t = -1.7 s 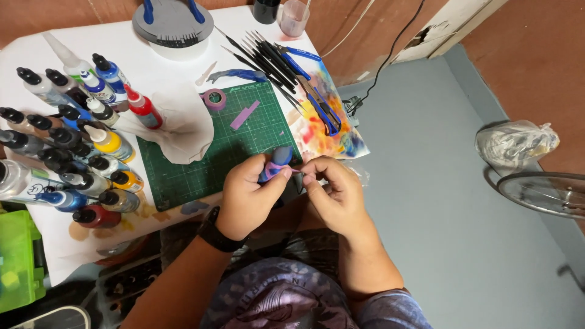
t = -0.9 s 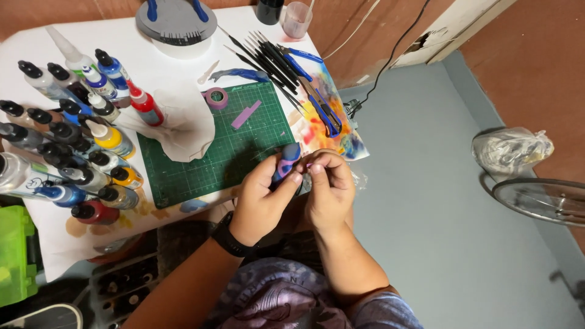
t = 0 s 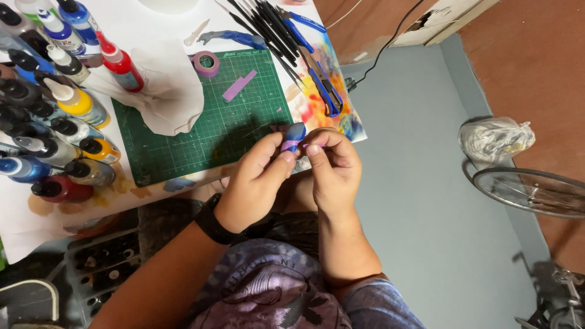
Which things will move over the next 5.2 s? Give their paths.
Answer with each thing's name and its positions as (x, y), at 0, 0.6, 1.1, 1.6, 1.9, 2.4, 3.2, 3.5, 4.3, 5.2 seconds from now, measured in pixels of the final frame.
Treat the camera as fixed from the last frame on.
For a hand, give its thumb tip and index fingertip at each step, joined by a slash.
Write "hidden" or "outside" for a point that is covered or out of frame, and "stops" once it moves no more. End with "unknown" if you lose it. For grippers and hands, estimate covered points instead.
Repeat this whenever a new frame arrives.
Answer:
blue figurine arm with purple masking: (290, 144) (291, 139) (294, 141) (291, 142) (291, 142) (285, 139) (285, 138) (285, 139) (215, 104) (215, 101)
small strip of purple masking tape: (305, 147) (313, 147) (315, 146) (311, 142) (310, 142) (312, 145) (299, 155) (300, 155) (271, 117) (242, 110)
left hand: (287, 154)/(297, 140) (291, 161)/(293, 122) (291, 167)/(288, 124) (290, 165)/(281, 125) (291, 165)/(282, 127) (279, 150)/(294, 123) (281, 147)/(290, 135) (276, 144)/(288, 136) (215, 117)/(222, 98) (210, 118)/(218, 99)
right hand: (312, 144)/(314, 147) (319, 146)/(321, 147) (320, 144)/(321, 145) (319, 140)/(320, 140) (318, 140)/(319, 140) (321, 143)/(321, 143) (303, 154)/(303, 156) (306, 153)/(309, 153) (274, 114)/(276, 115) (268, 87)/(272, 77)

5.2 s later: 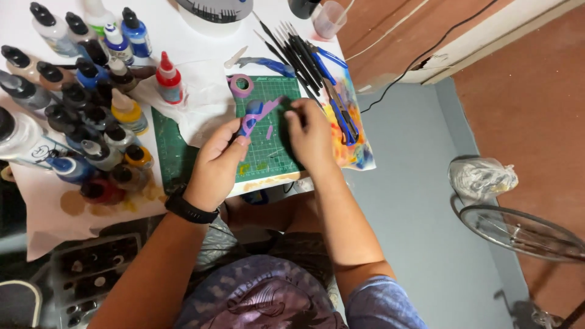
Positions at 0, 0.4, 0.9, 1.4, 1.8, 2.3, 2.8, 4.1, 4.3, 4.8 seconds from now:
blue utility knife: (341, 115) (337, 107) (296, 137) (296, 139) (313, 135) (330, 135) stops
right hand: (292, 115)/(298, 107) (338, 125)/(349, 112) (309, 147)/(304, 134) (307, 146)/(299, 135) (321, 148)/(320, 129) (294, 132)/(290, 128) (273, 130)/(273, 131) (270, 129)/(274, 128) (273, 132)/(276, 127) (269, 131)/(273, 130)

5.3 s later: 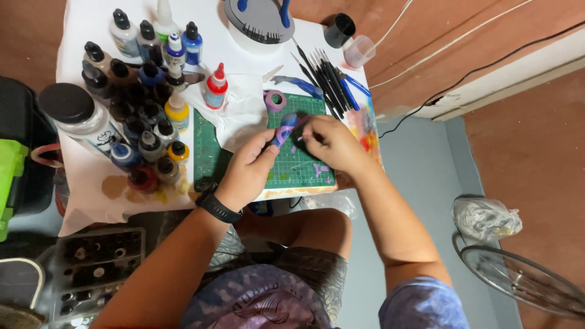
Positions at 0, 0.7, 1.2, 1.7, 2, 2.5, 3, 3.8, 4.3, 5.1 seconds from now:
blue figurine arm with purple masking: (282, 134) (310, 169) (310, 169) (311, 171) (310, 170) (307, 169) stops
small strip of purple masking tape: (301, 138) (337, 182) (337, 191) (325, 194) (322, 191) stops
left hand: (275, 147)/(284, 133) (304, 181)/(315, 164) (311, 183)/(319, 162) (313, 183)/(319, 165) stops
right hand: (304, 138)/(305, 137) (337, 180)/(337, 183) (335, 191)/(334, 194) (326, 192)/(328, 199) (322, 191)/(324, 199) (319, 192)/(321, 197) (319, 191)/(321, 197) (318, 191)/(320, 197) (318, 190)/(321, 197) (326, 188)/(321, 197)

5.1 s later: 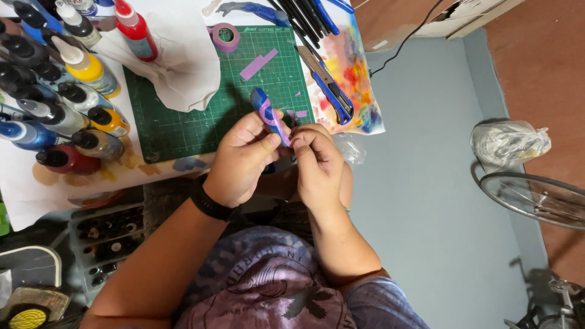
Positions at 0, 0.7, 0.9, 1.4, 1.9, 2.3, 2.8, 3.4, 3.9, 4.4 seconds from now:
small strip of purple masking tape: (286, 141) (283, 139) (283, 139) (277, 128) (277, 128) (277, 127) (273, 125) (276, 129) (281, 133) (281, 133)
left hand: (280, 134)/(284, 115) (279, 134)/(281, 111) (280, 135)/(282, 110) (282, 136)/(275, 110) (278, 137)/(258, 101) (279, 136)/(257, 100) (276, 135)/(249, 90) (276, 138)/(253, 93) (279, 144)/(264, 97) (278, 143)/(270, 100)
right hand: (296, 138)/(291, 149) (292, 142)/(290, 148) (291, 141)/(289, 148) (288, 143)/(288, 148) (287, 143)/(288, 150) (285, 144)/(286, 150) (286, 143)/(286, 145) (284, 145)/(285, 147) (285, 147)/(287, 152) (285, 150)/(288, 155)

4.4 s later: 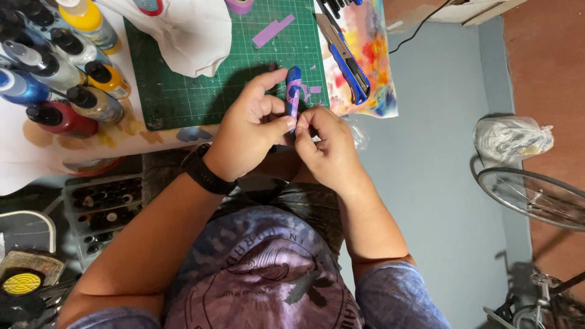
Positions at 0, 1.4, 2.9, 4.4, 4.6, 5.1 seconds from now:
blue figurine arm with purple masking: (293, 99) (292, 101) (231, 51) stops
small strip of purple masking tape: (294, 110) (290, 106) (230, 63) stops
left hand: (291, 120)/(285, 72) (288, 114)/(282, 71) (238, 75)/(228, 34) (236, 75)/(234, 39) stops
right hand: (298, 128)/(302, 133) (300, 122)/(308, 120) (273, 63)/(271, 59) (272, 62)/(275, 61) (277, 65)/(280, 64) (276, 62)/(281, 62)

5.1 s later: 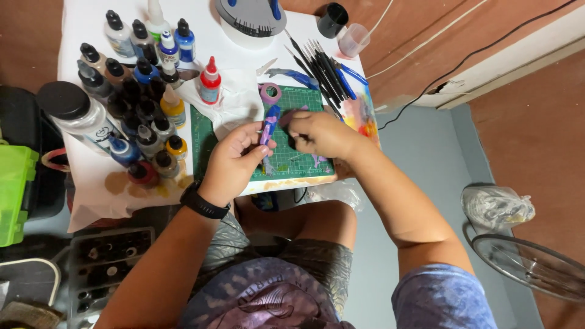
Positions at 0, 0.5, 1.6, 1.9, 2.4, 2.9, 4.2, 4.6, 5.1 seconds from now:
blue figurine arm with purple masking: (268, 133) (268, 133) (270, 134) (268, 132) (270, 132) (267, 132) (268, 132) (268, 134) (292, 158)
small strip of purple masking tape: (264, 140) (265, 140) (266, 140) (266, 139) (266, 139) (264, 139) (265, 139) (265, 141) (288, 169)
small piece of purple masking tape: hidden hidden hidden hidden hidden hidden (299, 140) (304, 139) (322, 169)
left hand: (266, 149)/(267, 124) (267, 149)/(268, 124) (268, 150)/(269, 125) (268, 148)/(268, 124) (268, 149)/(268, 124) (266, 148)/(266, 123) (266, 150)/(266, 124) (265, 152)/(266, 124) (295, 179)/(294, 144)
right hand: (295, 139)/(299, 140) (292, 141)/(295, 139) (292, 145)/(289, 140) (294, 142)/(296, 139) (294, 143)/(294, 140) (290, 142)/(292, 139) (294, 142)/(298, 142) (306, 145)/(304, 146) (322, 171)/(321, 172)

